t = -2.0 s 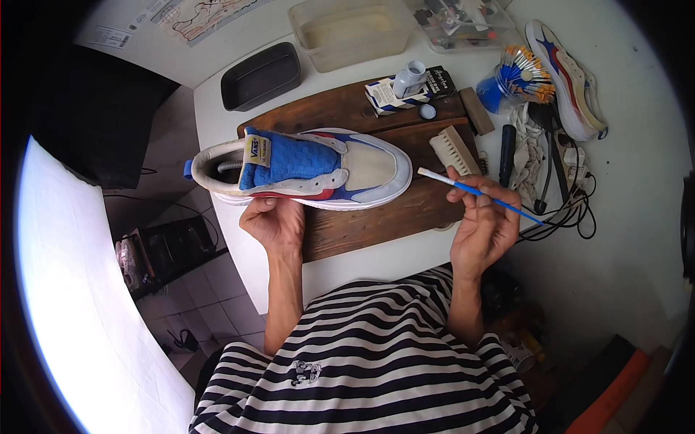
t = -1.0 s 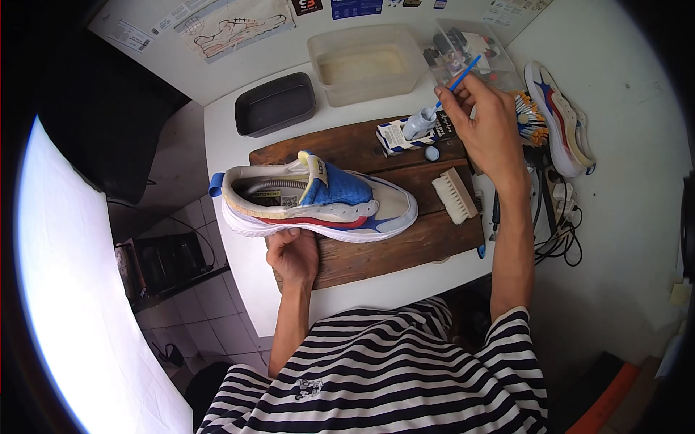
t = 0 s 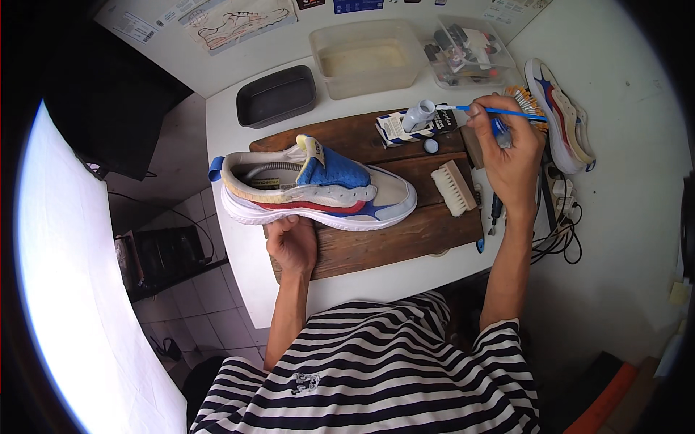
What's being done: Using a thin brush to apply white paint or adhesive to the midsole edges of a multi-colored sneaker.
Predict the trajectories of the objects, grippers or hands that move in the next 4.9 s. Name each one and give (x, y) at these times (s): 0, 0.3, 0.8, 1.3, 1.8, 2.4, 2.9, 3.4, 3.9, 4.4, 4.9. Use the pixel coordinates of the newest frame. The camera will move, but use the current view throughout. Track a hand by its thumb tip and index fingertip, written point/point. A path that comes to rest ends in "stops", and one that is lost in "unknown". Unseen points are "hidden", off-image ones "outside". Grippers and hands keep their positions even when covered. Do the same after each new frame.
thin blue paintbrush: (493, 111) (484, 188) (451, 220) (452, 221) (452, 225) (449, 232) (448, 233) (446, 236) (447, 236) (440, 242) (438, 248)
left hand: (288, 215)/(283, 207) (285, 216)/(281, 206) (277, 219)/(276, 196) (279, 219)/(277, 194) (280, 217)/(279, 194) (280, 218)/(278, 191) (281, 219)/(277, 191) (281, 219)/(278, 192) (281, 217)/(279, 194) (281, 218)/(279, 194) (284, 216)/(280, 200)
right hand: (473, 114)/(477, 110) (489, 187)/(484, 184) (454, 219)/(453, 215) (454, 218)/(453, 216) (451, 221)/(454, 221) (448, 228)/(451, 229) (444, 231)/(450, 229) (442, 232)/(446, 232) (441, 231)/(447, 233) (432, 234)/(440, 236) (431, 240)/(442, 240)

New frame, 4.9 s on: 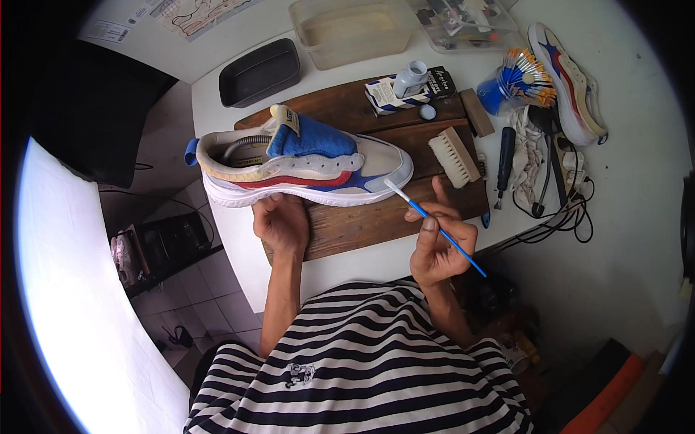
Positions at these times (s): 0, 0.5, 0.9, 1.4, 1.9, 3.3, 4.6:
thin blue paintbrush: (437, 226) (439, 226) (424, 231) (425, 232) (425, 231) (446, 37) (508, 117)
left hand: (271, 197)/(267, 180) (271, 197)/(268, 189) (271, 196)/(268, 186) (271, 197)/(268, 183) (271, 197)/(269, 184) (275, 196)/(272, 198) (276, 201)/(269, 175)
right hand: (428, 217)/(440, 216) (428, 219)/(441, 214) (412, 221)/(428, 216) (415, 220)/(428, 216) (415, 220)/(428, 217) (435, 48)/(438, 46) (492, 120)/(490, 106)

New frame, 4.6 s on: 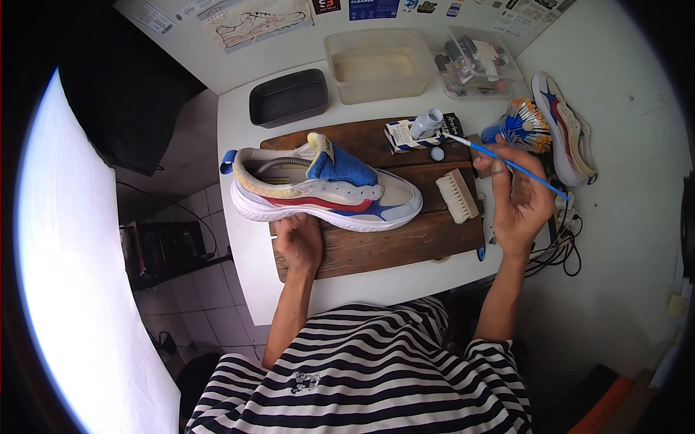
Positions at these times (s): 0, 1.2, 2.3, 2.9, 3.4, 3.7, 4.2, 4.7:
thin blue paintbrush: (506, 163) (418, 260) (413, 261) stops
right hand: (493, 165)/(493, 153) (414, 250)/(416, 248) (410, 252)/(410, 249) (409, 252)/(409, 249) (407, 254)/(406, 250) (407, 256)/(405, 253) unknown

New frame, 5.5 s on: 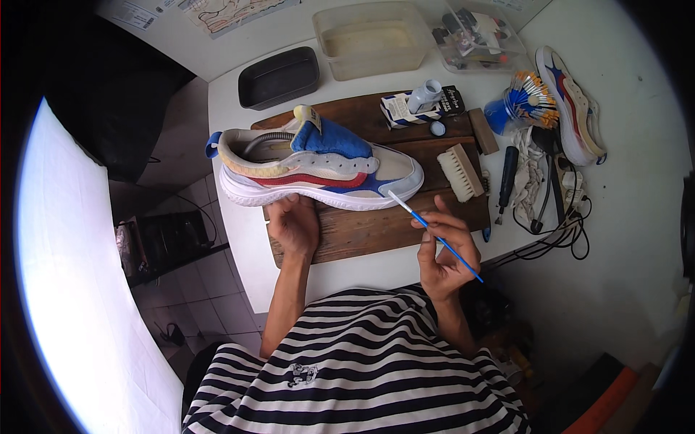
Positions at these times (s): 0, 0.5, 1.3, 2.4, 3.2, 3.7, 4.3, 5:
thin blue paintbrush: (437, 235) (436, 227) (469, 216) (454, 177) (449, 179) (453, 180) (458, 182) (467, 181)
right hand: (424, 231)/(431, 226) (426, 226)/(430, 220) (463, 214)/(467, 209) (446, 187)/(443, 181) (440, 190)/(438, 186) (446, 193)/(443, 187) (452, 192)/(450, 187) (459, 192)/(458, 187)

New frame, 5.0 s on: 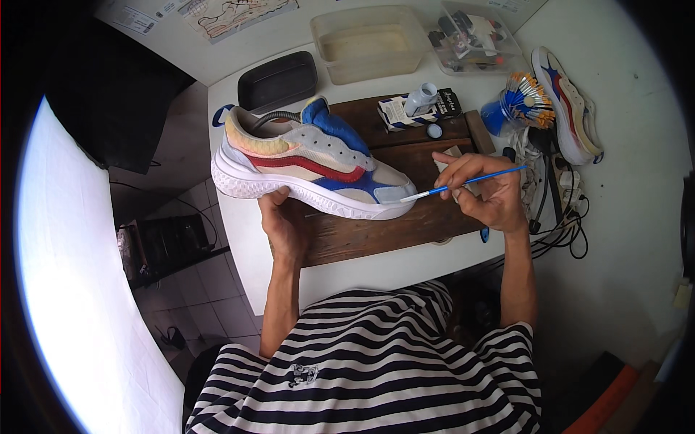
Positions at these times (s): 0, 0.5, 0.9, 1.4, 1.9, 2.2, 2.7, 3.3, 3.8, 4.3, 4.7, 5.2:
multi-colored sneaker with blue tongue: (311, 165) (310, 165) (311, 165) (310, 165) (311, 165) (310, 165) (309, 165) (306, 185) (308, 202) (328, 185) (318, 181) (326, 208)
thin blue paintbrush: (464, 182) (449, 184) (460, 183) (464, 186) (448, 185) (467, 185) (465, 185) (508, 200) (499, 224) (496, 223) (507, 218) (504, 214)
right hand: (456, 193)/(454, 189) (440, 193)/(438, 189) (449, 193)/(448, 189) (454, 195)/(453, 190) (438, 193)/(437, 190) (455, 195)/(454, 190) (455, 194)/(454, 188) (500, 207)/(501, 199) (509, 227)/(502, 220) (500, 227)/(497, 216) (512, 226)/(509, 212) (508, 226)/(505, 210)

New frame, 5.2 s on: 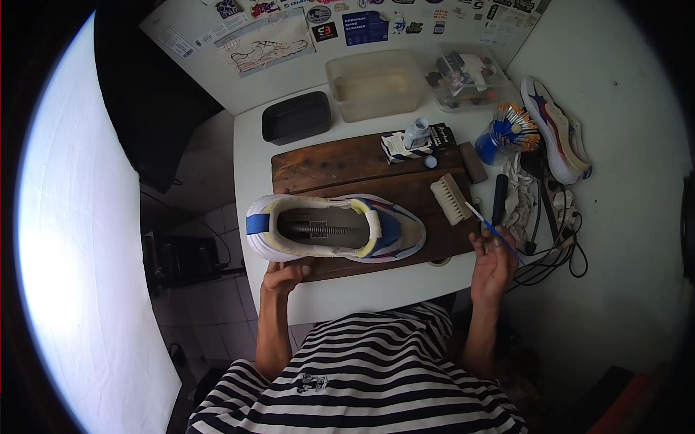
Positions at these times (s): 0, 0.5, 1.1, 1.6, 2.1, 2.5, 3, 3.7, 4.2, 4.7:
multi-colored sneaker with blue tongue: (335, 228) (340, 263) (354, 250) (359, 241) (356, 244) (365, 234) (371, 235) (371, 234) (367, 234) (361, 242)
thin blue paintbrush: (495, 232) (496, 234) (519, 240) (509, 175) (451, 93) (432, 105) (456, 99) (466, 116) (492, 125) (435, 237)
left hand: (295, 270)/(303, 222) (239, 252)/(282, 241) (247, 218)/(287, 202) (271, 204)/(309, 195) (272, 210)/(319, 200) (288, 196)/(337, 187) (292, 202)/(338, 190) (293, 200)/(339, 188) (291, 205)/(340, 190) (289, 214)/(339, 195)
right hand: (500, 242)/(496, 229) (499, 240)/(495, 227) (529, 244)/(523, 234) (511, 179)/(508, 166) (442, 100)/(447, 98) (426, 115)/(430, 113) (447, 105)/(449, 104) (455, 121)/(453, 115) (481, 130)/(479, 123) (440, 236)/(437, 224)

